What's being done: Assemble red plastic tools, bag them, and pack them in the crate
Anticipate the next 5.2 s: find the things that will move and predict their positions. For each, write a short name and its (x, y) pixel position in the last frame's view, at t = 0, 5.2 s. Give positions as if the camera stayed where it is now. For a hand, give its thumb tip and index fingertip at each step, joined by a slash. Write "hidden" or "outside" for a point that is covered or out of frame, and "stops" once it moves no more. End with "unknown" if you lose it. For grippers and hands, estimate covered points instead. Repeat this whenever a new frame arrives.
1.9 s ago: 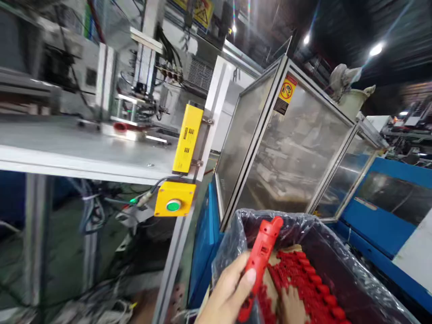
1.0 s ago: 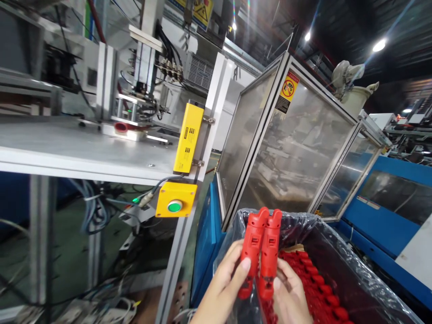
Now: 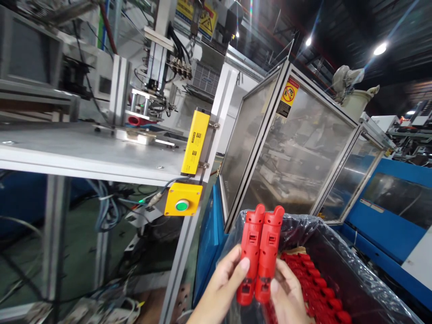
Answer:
right hand: (272, 284)/(268, 260) (284, 268)/(286, 270)

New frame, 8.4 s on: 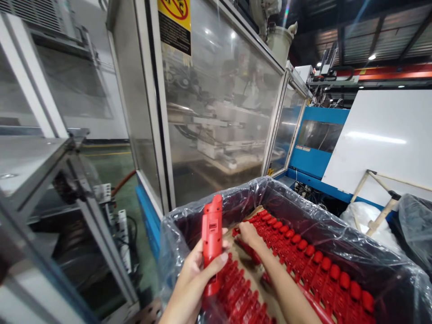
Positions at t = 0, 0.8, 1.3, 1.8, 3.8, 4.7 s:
red plastic tool housing: (212, 245) (218, 246) (228, 250) (224, 250) (227, 244) (212, 263)
red plastic tool housing: (247, 248) (269, 267) (258, 264) (266, 264) hidden hidden
left hand: (229, 249)/(224, 239) (236, 253)/(231, 242) (240, 268)/(239, 256) (239, 262)/(238, 243) (239, 261)/(238, 246) (222, 272)/(228, 244)
right hand: (231, 234)/(234, 229) (273, 238)/(267, 236) (269, 227)/(261, 224) (252, 247)/(256, 241) unknown

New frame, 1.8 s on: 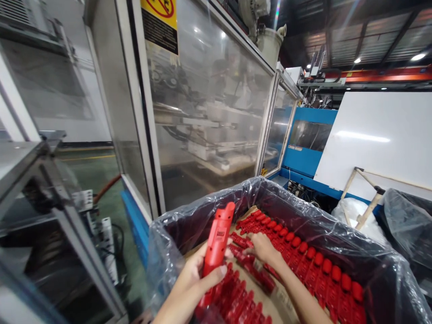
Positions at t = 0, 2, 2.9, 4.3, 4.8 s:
red plastic tool housing: (216, 252) (219, 246) (203, 265) (194, 257) (179, 304)
red plastic tool housing: hidden hidden (286, 268) hidden outside
left hand: (231, 262)/(230, 244) (231, 261)/(230, 247) (213, 274)/(220, 245) (207, 287)/(218, 235) outside/(211, 273)

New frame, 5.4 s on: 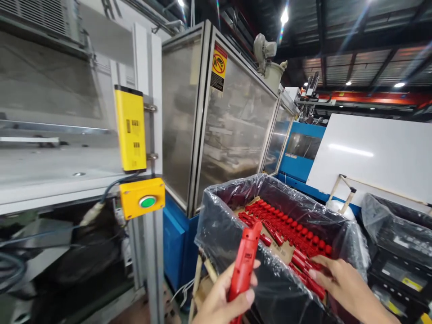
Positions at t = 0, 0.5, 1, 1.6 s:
red plastic tool housing: (244, 268) (288, 300) (326, 317) outside
left hand: (256, 290)/(255, 264) outside/(299, 293) outside/(329, 303) outside/(334, 316)
right hand: (313, 268)/(309, 265) (343, 318)/(327, 299) (344, 269)/(315, 260) (343, 282)/(314, 279)

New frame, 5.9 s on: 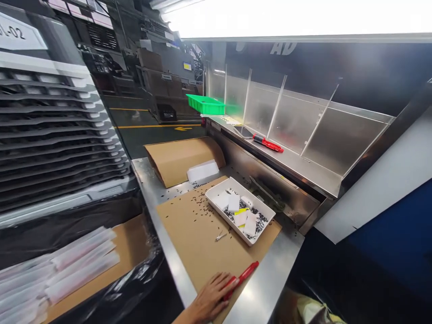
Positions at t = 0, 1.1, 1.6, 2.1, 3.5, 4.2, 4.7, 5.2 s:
red plastic tool housing: (240, 280) hidden (240, 275) (241, 271) (237, 249) stops
red tool with black grip: hidden (232, 279) (225, 256) (223, 257) (191, 215) (191, 219) (194, 209) (198, 200)
red tool with black grip: hidden (228, 224) (225, 230) (217, 219) (217, 219) (217, 219) (217, 219) (231, 236)
left hand: (228, 302)/(239, 281) (223, 290)/(234, 276) unknown

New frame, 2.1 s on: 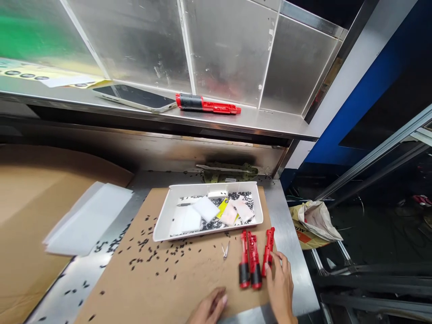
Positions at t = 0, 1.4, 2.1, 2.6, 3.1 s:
red tool with black grip: (244, 260) (185, 299) (193, 301) (177, 287) (161, 267)
red tool with black grip: (254, 261) (254, 261) (254, 261) (254, 261) (251, 244)
left hand: (228, 285)/(229, 280) (210, 300)/(214, 270) (226, 298)/(224, 284) (205, 283)/(207, 267) (179, 261)/(181, 245)
right hand: (269, 264)/(268, 255) (239, 295)/(235, 290) (239, 286)/(234, 288) (242, 285)/(242, 280) (242, 255)/(236, 252)

